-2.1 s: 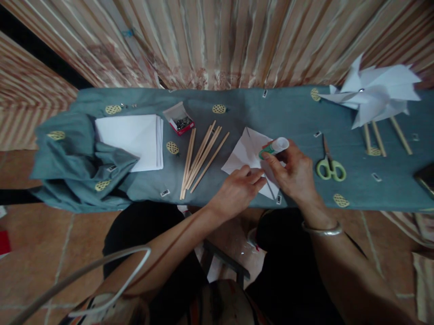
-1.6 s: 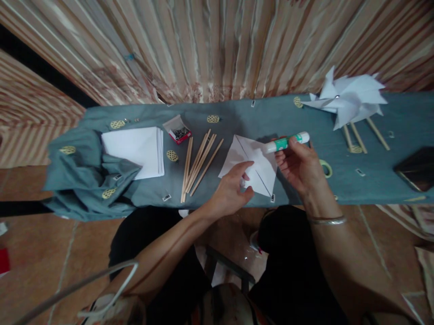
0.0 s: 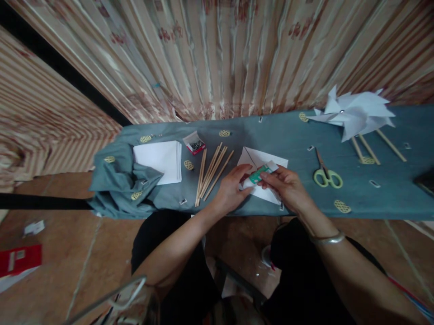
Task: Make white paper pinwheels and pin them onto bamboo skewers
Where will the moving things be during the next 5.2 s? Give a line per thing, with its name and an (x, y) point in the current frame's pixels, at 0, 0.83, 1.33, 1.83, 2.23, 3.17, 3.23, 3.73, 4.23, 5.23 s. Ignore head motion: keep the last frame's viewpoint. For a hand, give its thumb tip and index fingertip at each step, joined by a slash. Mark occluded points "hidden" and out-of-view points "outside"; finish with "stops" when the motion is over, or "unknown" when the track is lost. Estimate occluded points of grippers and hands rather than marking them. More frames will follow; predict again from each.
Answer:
green and white glue stick: (259, 174) (189, 167) stops
left hand: (251, 187)/(254, 169) (186, 178)/(186, 172) (236, 191)/(237, 181) (261, 196)/(260, 193) (260, 195)/(260, 196) (259, 195)/(263, 192) (259, 194)/(264, 192) (259, 195)/(263, 193) (260, 196)/(263, 193) (243, 184)/(247, 184)
right hand: (259, 174)/(259, 174) (263, 180)/(262, 173) (288, 171)/(283, 169) (284, 183)/(271, 177) (273, 194)/(271, 191) (266, 185)/(265, 185) (266, 185)/(265, 185) (267, 184)/(259, 181) (264, 187)/(253, 177) (286, 173)/(282, 168)

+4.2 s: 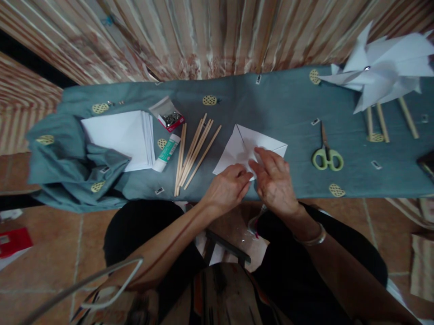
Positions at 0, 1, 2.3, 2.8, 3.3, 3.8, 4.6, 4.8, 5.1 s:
left hand: (249, 183)/(253, 179) (231, 169)/(236, 168) (227, 163)/(238, 155) (232, 159)/(236, 156) (230, 157)/(234, 150) (230, 157)/(235, 151) (242, 164)/(244, 162) (243, 165)/(243, 163) (250, 177)/(249, 165)
right hand: (255, 172)/(243, 161) (282, 156)/(278, 149) (273, 165)/(266, 157) (270, 165)/(262, 158) (264, 167)/(255, 159) (258, 166)/(243, 154) (255, 164)/(239, 154) (265, 160)/(256, 143) (275, 158)/(272, 138)

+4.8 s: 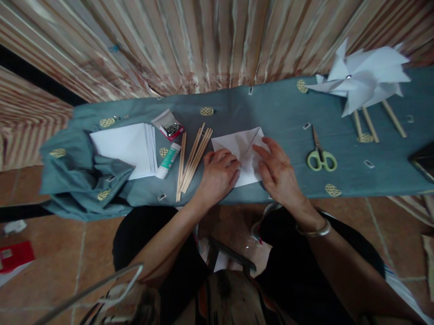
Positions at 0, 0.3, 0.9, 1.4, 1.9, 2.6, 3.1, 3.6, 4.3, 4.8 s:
left hand: (240, 169)/(241, 168) (248, 181)/(246, 169) (250, 182)/(247, 184) (241, 184)/(242, 183) (240, 184)/(243, 179) (230, 176)/(238, 169) stops
right hand: (261, 164)/(252, 148) (271, 161)/(266, 143) (275, 168)/(266, 153) (269, 184)/(262, 180) (259, 171)/(256, 171) (243, 162)/(242, 164) (241, 162)/(240, 164) (239, 162)/(240, 164) (240, 161)/(240, 163) (248, 169)/(232, 163)

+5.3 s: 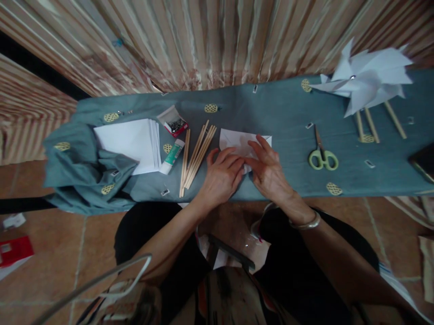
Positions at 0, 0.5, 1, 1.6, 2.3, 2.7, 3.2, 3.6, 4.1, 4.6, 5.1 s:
white paper square with diagonal cuts: (244, 151) (244, 150) (244, 150) (244, 152) (244, 157) (242, 163) (241, 161) (252, 166) (249, 158) (251, 157) (250, 154)
left hand: (243, 169)/(245, 163) (249, 178)/(246, 164) (243, 177)/(251, 166) (241, 177)/(248, 173) (232, 179)/(243, 167) (231, 181)/(243, 166) (243, 196)/(242, 191) (256, 204)/(253, 201) (224, 178)/(229, 177) (245, 186)/(246, 181) (243, 181)/(243, 179)
right hand: (252, 164)/(239, 163) (253, 167)/(239, 160) (252, 171)/(240, 161) (254, 163)/(242, 160) (273, 155)/(264, 140) (273, 159)/(269, 151) (281, 164)/(275, 155) (290, 173)/(277, 162) (287, 181)/(275, 169) (283, 180)/(269, 169) (281, 179)/(263, 168)

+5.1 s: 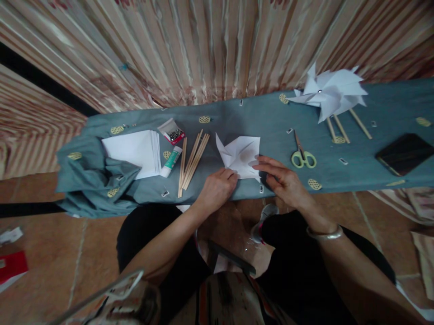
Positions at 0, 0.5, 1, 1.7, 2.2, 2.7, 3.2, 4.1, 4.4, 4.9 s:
left hand: (234, 181)/(235, 180) (234, 179)/(236, 178) (235, 180)/(236, 172) (232, 180)/(236, 175) (232, 180)/(235, 174) (232, 180)/(235, 175) (236, 173)/(239, 166) (239, 173)/(240, 165) stops
right hand: (267, 177)/(251, 168) (251, 170)/(248, 170) (243, 162)/(243, 164) (239, 162)/(239, 164) (238, 162)/(237, 160) (238, 163)/(232, 161) (242, 164)/(233, 161) (244, 161)/(233, 159) (243, 160)/(233, 159) (261, 149)/(261, 146)

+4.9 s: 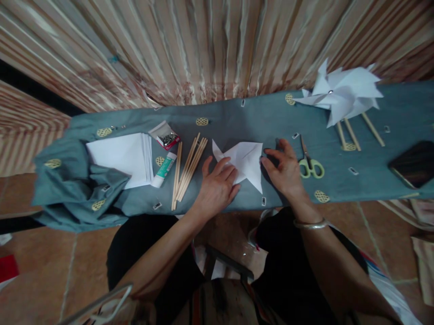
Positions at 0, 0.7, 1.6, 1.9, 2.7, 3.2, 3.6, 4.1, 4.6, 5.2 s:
left hand: (240, 185)/(240, 175) (240, 185)/(240, 175) (240, 184)/(242, 173) (240, 185)/(241, 173) (239, 185)/(242, 173) (239, 186)/(241, 173) (231, 180)/(232, 168) (221, 172)/(219, 152) (222, 168)/(220, 145) (232, 183)/(231, 169)
right hand: (265, 156)/(265, 152) (258, 156)/(254, 155) (242, 169)/(235, 166) (242, 170)/(236, 166) (241, 171)/(235, 166) (242, 170)/(234, 169) (242, 173)/(233, 169) (244, 179)/(233, 168) (239, 181)/(233, 169) (240, 181)/(234, 169)

